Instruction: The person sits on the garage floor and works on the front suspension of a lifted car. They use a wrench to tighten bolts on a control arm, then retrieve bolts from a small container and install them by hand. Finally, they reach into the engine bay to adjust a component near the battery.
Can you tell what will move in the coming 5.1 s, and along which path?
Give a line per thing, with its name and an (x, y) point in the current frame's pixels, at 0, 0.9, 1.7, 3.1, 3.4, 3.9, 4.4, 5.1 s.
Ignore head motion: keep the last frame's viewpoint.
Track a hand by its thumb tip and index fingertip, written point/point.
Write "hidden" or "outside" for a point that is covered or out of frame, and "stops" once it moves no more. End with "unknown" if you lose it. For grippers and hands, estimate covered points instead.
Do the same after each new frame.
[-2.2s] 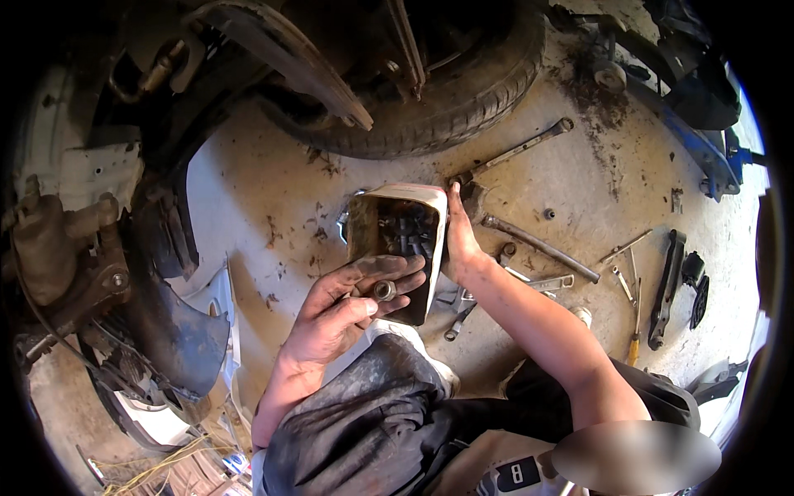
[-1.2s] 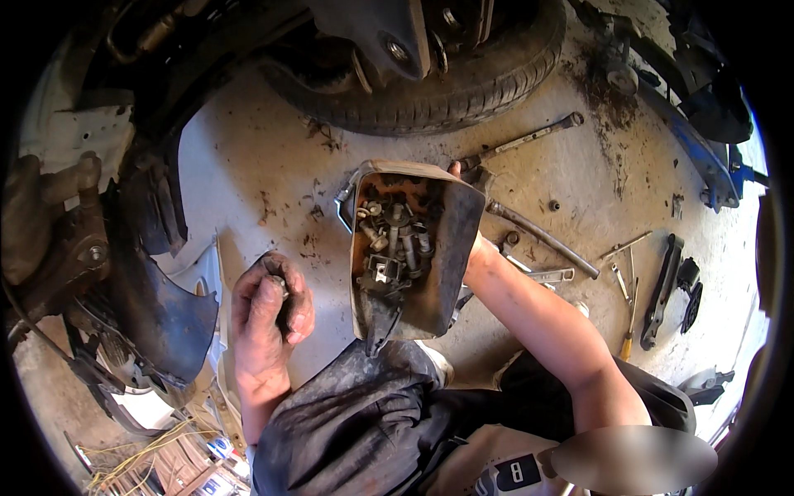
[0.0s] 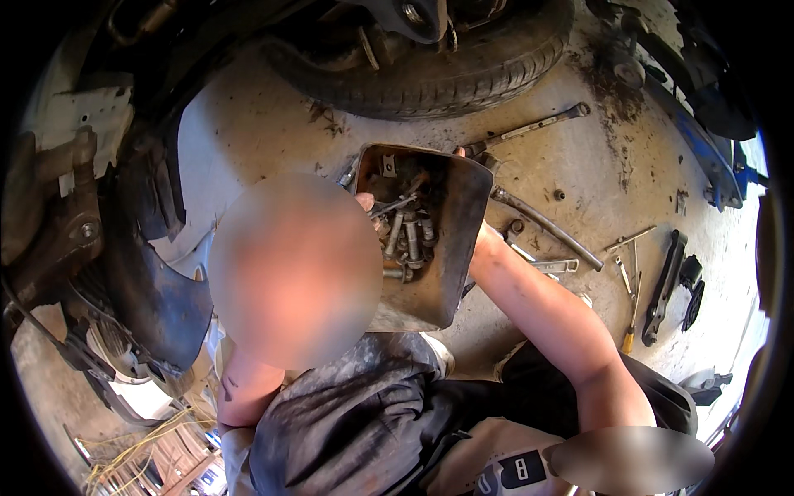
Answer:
white and red tin of bolts: (422, 236) (332, 340) (292, 269) (295, 265) (300, 268) stops
metal flange nut: hidden hidden hidden (556, 147) (479, 38) (445, 35) (434, 36) (441, 37)
black triangular plastic trim: hidden (278, 351) (397, 215) (396, 271) stops
left hand: (363, 232)/(360, 197) (268, 331)/(272, 335) (277, 283)/(279, 294) (287, 275)/(276, 263) (310, 300)/(298, 281) (354, 390)/(343, 375) (367, 419)/(356, 408) (224, 426)/(193, 378)
right hand: (463, 151)/(385, 167) (330, 269)/(313, 298) (423, 237)/(431, 187) (542, 153)/(548, 149) (484, 45)/(479, 33) (453, 41)/(461, 36) (441, 20)/(452, 53) (455, 44)/(456, 35)

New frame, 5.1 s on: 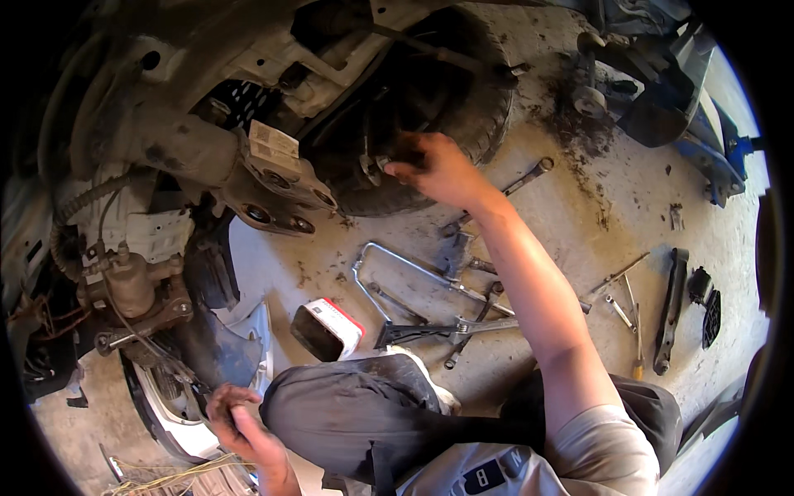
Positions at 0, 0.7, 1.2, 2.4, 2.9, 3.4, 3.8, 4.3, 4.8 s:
left hand: (253, 412)/(240, 387) (368, 429)/(363, 403) (368, 454)/(365, 434) (358, 465)/(359, 448) (358, 469)/(358, 452) (358, 470)/(357, 455) (358, 468)/(356, 453) (362, 445)/(357, 427) (383, 409)/(379, 388)
right hand: (390, 168)/(397, 154) (386, 150)/(404, 158) (391, 143)/(407, 158) (380, 154)/(400, 178) (379, 152)/(398, 170) (380, 152)/(394, 170) (380, 147)/(390, 171) (370, 164)/(393, 181) (366, 172)/(377, 178)

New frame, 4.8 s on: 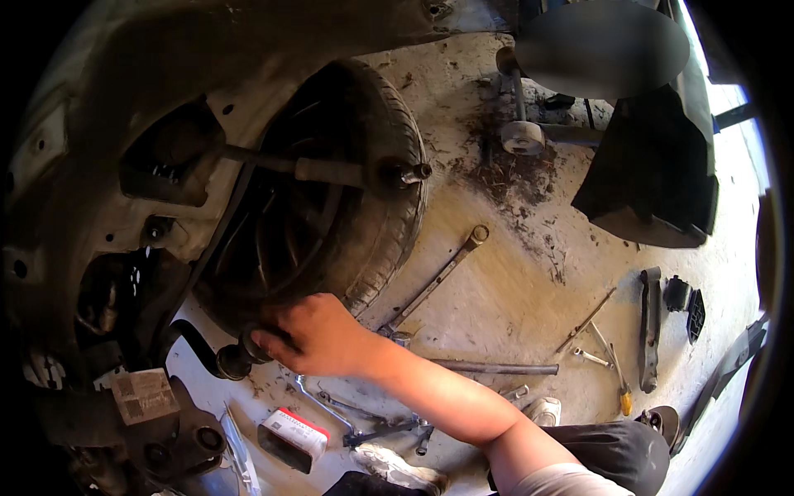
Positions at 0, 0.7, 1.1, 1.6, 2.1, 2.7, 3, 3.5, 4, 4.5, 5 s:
right hand: (259, 337)/(276, 330) (269, 339)/(276, 327) (263, 333)/(286, 331) (268, 319)/(295, 321) (271, 310)/(300, 314) (263, 311)/(297, 314) (264, 318)/(300, 313) (269, 311)/(285, 294) (275, 297)/(293, 288) (278, 303)/(300, 302) (276, 298)/(300, 310)

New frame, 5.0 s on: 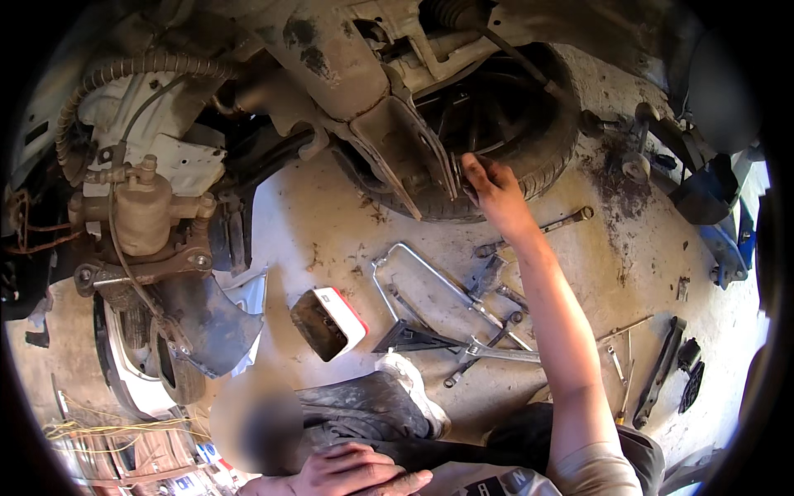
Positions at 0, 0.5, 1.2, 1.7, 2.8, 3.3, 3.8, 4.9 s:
steering tie rod end: (591, 124) (591, 124) (591, 124) (591, 124) (591, 124) (591, 124) (591, 124) (565, 115)
left hand: (414, 491)/(428, 475) outside/(415, 483) outside/(429, 477) outside/(429, 477) (412, 480)/(427, 453) (411, 479)/(429, 451) (409, 478)/(425, 456) (406, 480)/(427, 461)
right hand: (466, 155)/(465, 180) (453, 144)/(439, 149) (453, 149)/(440, 153) (452, 143)/(440, 151) (488, 157)/(494, 143) (489, 159)/(497, 144) (520, 145)/(535, 128) (524, 127)/(553, 113)

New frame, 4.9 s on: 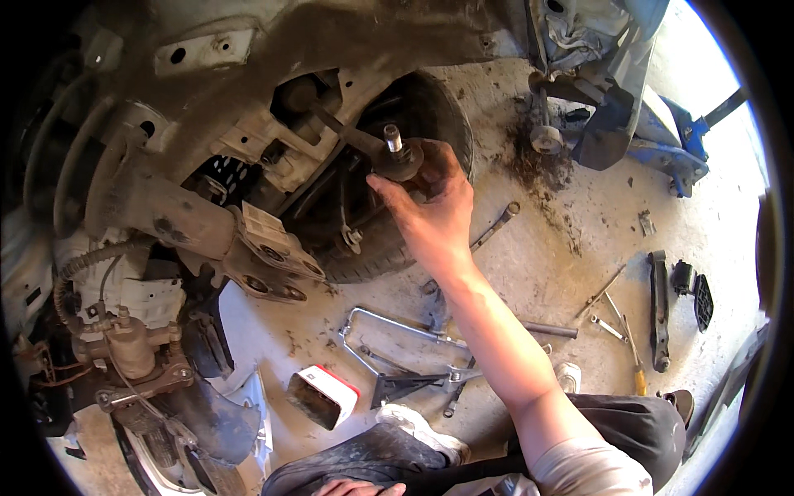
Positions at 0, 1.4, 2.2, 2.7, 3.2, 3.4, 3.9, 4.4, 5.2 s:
steering tie rod end: (397, 157) (399, 181) (394, 212) (358, 234) (337, 246) (337, 245) (341, 244) (396, 222) (443, 165)
left hand: outside/(402, 487) (414, 495)/(419, 471) outside/(413, 474) outside/(417, 475) (408, 495)/(414, 473) (408, 495)/(414, 472) (408, 495)/(415, 470) (413, 495)/(414, 472) (320, 418)/(318, 394)
right hand: (378, 181)/(405, 152) (374, 204)/(398, 166) (374, 227)/(398, 194) (352, 259)/(365, 215) (349, 266)/(352, 220) (350, 270)/(357, 225) (347, 268)/(359, 226) (387, 237)/(411, 204) (454, 254)/(463, 248)

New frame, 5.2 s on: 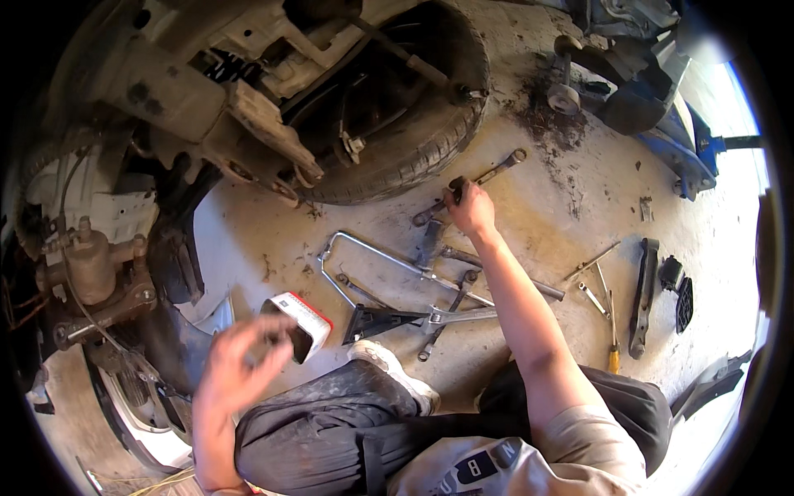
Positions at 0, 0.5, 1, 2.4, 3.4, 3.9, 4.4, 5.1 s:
small dark wrench: (363, 293) (363, 293) (363, 293) hidden hidden (379, 260) (366, 245) (476, 395)
left hand: (292, 352)/(292, 324) (316, 300)/(310, 285) (342, 251)/(338, 245) (354, 207)/(348, 201) (382, 186)/(374, 171) (387, 269)/(378, 265) (370, 270)/(370, 261) outside
right hand: (446, 191)/(455, 186) (462, 144)/(484, 133) (467, 147)/(481, 134) (457, 163)/(412, 165) (453, 159)/(405, 161) (437, 174)/(403, 182) (354, 231)/(371, 230) (444, 430)/(524, 390)

